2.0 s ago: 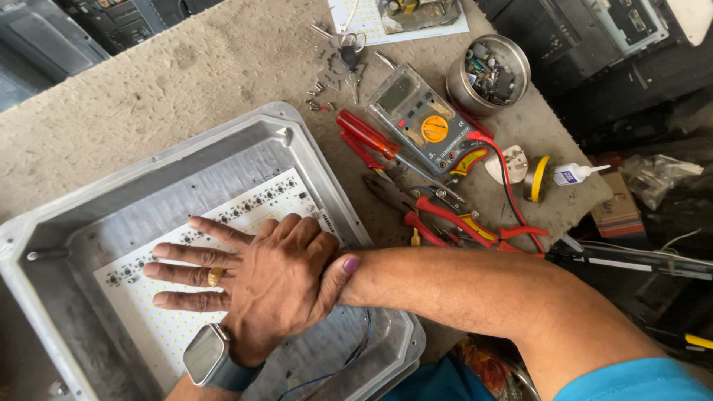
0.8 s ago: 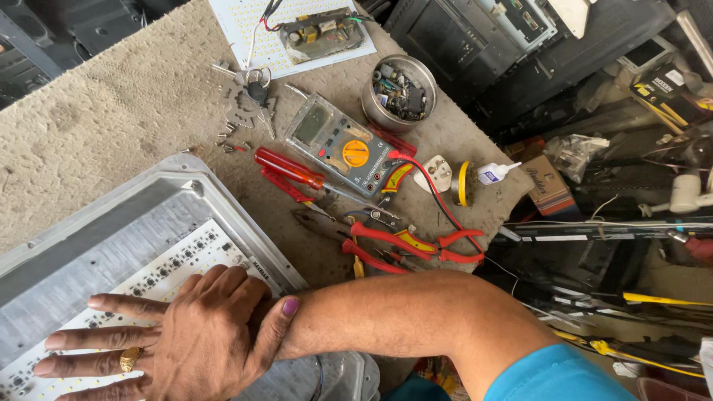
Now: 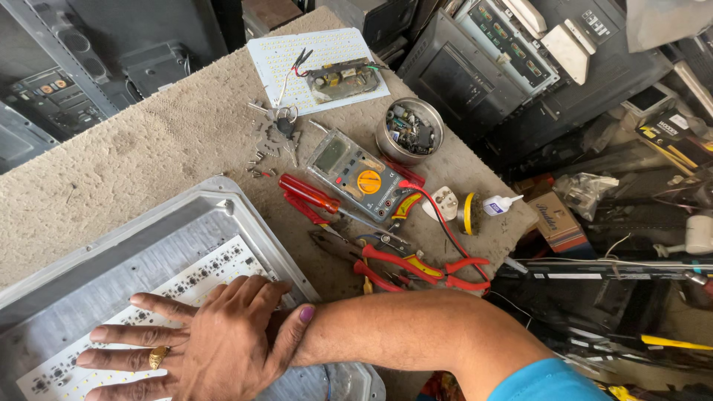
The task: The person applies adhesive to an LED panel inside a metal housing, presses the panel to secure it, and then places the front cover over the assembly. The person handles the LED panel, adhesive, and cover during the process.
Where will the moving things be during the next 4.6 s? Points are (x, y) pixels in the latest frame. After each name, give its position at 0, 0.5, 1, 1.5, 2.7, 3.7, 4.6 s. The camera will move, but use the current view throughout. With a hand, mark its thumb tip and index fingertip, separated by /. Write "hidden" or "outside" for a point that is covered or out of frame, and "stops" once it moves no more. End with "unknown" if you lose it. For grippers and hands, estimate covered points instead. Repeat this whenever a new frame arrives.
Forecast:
left hand: (304, 318)/(283, 290) (185, 371)/(130, 331) (189, 274)/(148, 262) (407, 139)/(408, 134) (176, 270)/(182, 273) (188, 296)/(182, 282) (200, 352)/(185, 292)

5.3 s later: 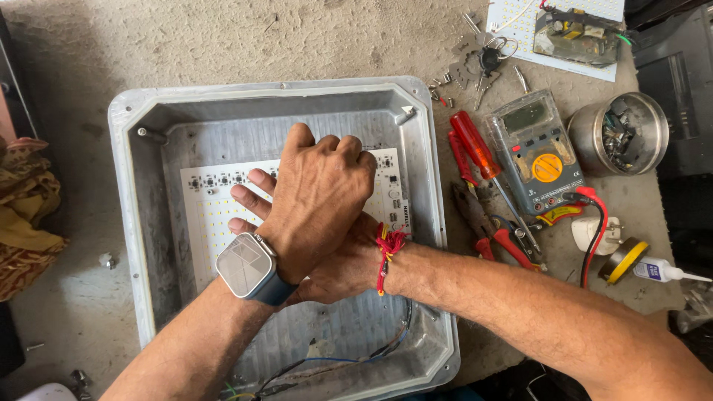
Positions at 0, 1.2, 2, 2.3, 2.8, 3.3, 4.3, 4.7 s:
small white adhesive tube: hidden (47, 362) (84, 307) (69, 323) (69, 335) (81, 323) (92, 336) (104, 314)
black electrical tape roll: hidden hidden hidden hidden (328, 287) (338, 276) (353, 257) hidden
left hand: (332, 188)/(346, 170) (52, 377)/(27, 367) (77, 305)/(75, 305) (59, 324)/(62, 321) (59, 335)/(62, 330) (77, 323)/(73, 322) (87, 334)/(81, 339) (103, 324)/(94, 316)
right hand: (264, 306)/(232, 218) (272, 303)/(229, 231) (270, 307)/(230, 227) (280, 316)/(233, 224) (285, 279)/(265, 159) (309, 298)/(297, 200) (301, 234)/(304, 144) (291, 254)/(263, 174)

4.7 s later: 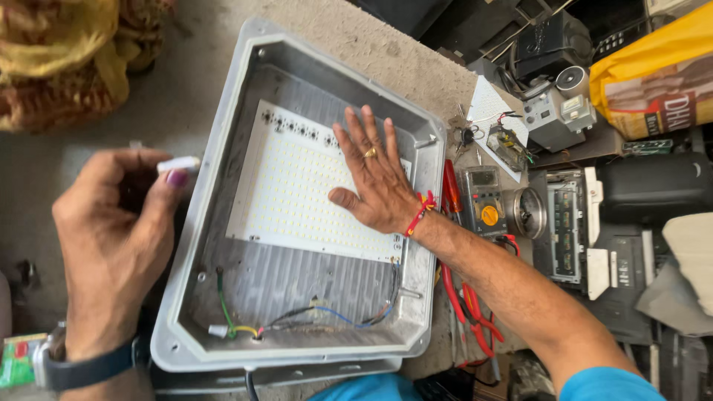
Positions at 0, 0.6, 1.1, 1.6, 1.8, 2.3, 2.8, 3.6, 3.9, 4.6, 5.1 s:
small white adhesive tube: (179, 166) (142, 221) (178, 256) (187, 214) (187, 218) (188, 215) (187, 212) (182, 167) (177, 172) (168, 165) (176, 172)
black electrical tape roll: hidden hidden hidden hidden hidden hidden hidden hidden (405, 209) (392, 192) (385, 183)
left hand: (177, 174)/(163, 163) (143, 203)/(151, 204) (152, 232)/(156, 233) (166, 196)/(159, 200) (175, 199)/(166, 203) (172, 194)/(163, 197) (174, 198)/(169, 195) (174, 174)/(179, 160) (174, 182)/(172, 166) (163, 173)/(151, 166) (171, 179)/(163, 166)
right hand: (334, 197)/(338, 126) (336, 203)/(349, 130) (332, 198)/(348, 126) (327, 200)/(345, 123) (326, 199)/(344, 122) (324, 200)/(340, 123) (322, 198)/(339, 121) (324, 210)/(347, 122) (423, 177)/(395, 119) (403, 240)/(407, 225) (371, 154)/(382, 136)

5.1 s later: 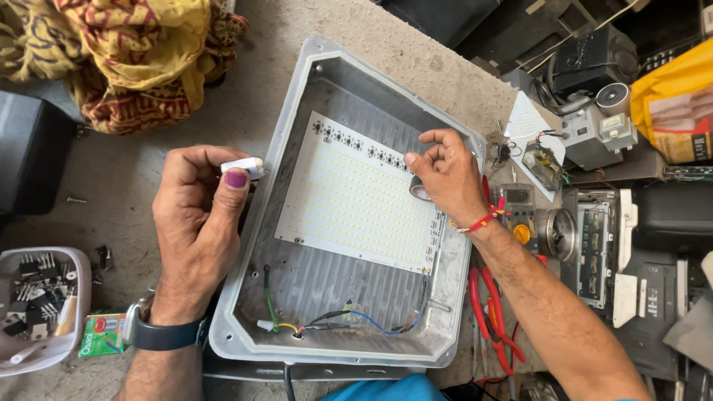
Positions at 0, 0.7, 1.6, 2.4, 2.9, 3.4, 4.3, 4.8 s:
small white adhesive tube: (243, 167) (246, 177) (247, 183) (238, 182) (247, 178) (236, 170) (434, 355) (430, 264)
black electrical tape roll: (420, 188) (419, 166) (377, 140) (384, 144) (378, 142) (465, 159) (495, 256) (495, 256)
left hand: (239, 173)/(232, 161) (247, 180)/(239, 170) (247, 186)/(242, 182) (238, 182)/(234, 178) (246, 180)/(241, 173) (234, 170)/(227, 165) (405, 368)/(429, 347) (377, 371)/(394, 340)
right hand: (409, 159)/(420, 143) (409, 108)/(404, 124) (370, 90)/(390, 63) (387, 94)/(399, 84) (383, 98)/(391, 97) (500, 115)/(480, 116) (425, 380)/(437, 330) (428, 273)/(429, 257)

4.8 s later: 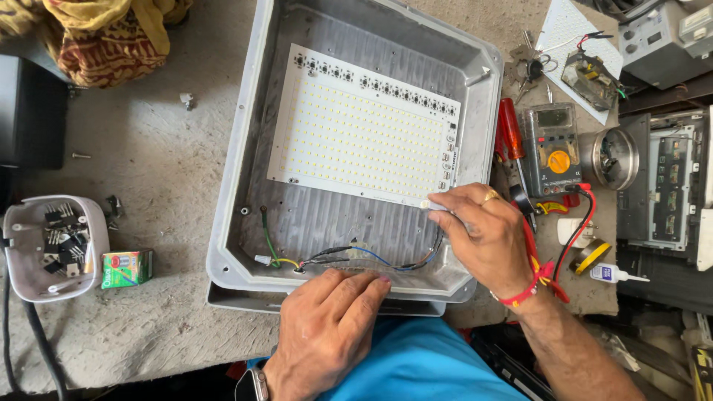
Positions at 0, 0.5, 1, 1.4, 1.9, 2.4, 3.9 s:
small white adhesive tube: (435, 205) (410, 202) (402, 202) (406, 201) hidden hidden hidden
left hand: (370, 308)/(383, 277) (364, 305)/(379, 271) (365, 300)/(377, 272) (369, 313)/(375, 290) (193, 338)/(179, 350) (169, 346)/(158, 357) (171, 339)/(162, 343)
right hand: (433, 215)/(434, 197) (411, 212)/(415, 204) (403, 208)/(407, 201) (405, 207)/(410, 196) (495, 222)/(507, 219) (401, 228)/(418, 224) (400, 231)/(422, 225)

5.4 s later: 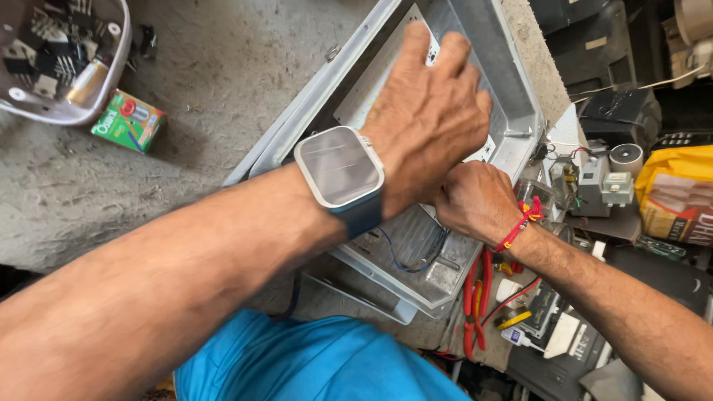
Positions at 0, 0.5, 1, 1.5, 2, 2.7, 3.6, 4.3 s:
left hand: (439, 131)/(445, 98) (442, 173)/(497, 92) (439, 174)/(526, 104) (436, 183)/(524, 99) (438, 178)/(523, 105) (471, 187)/(520, 155) outside (466, 87)/(499, 61)
right hand: (424, 192)/(448, 195) (431, 191)/(449, 191) (424, 193)/(438, 201) (429, 198)/(437, 200) (441, 183)/(466, 169) (454, 165)/(476, 135) (429, 170)/(461, 128) (423, 177)/(457, 133)

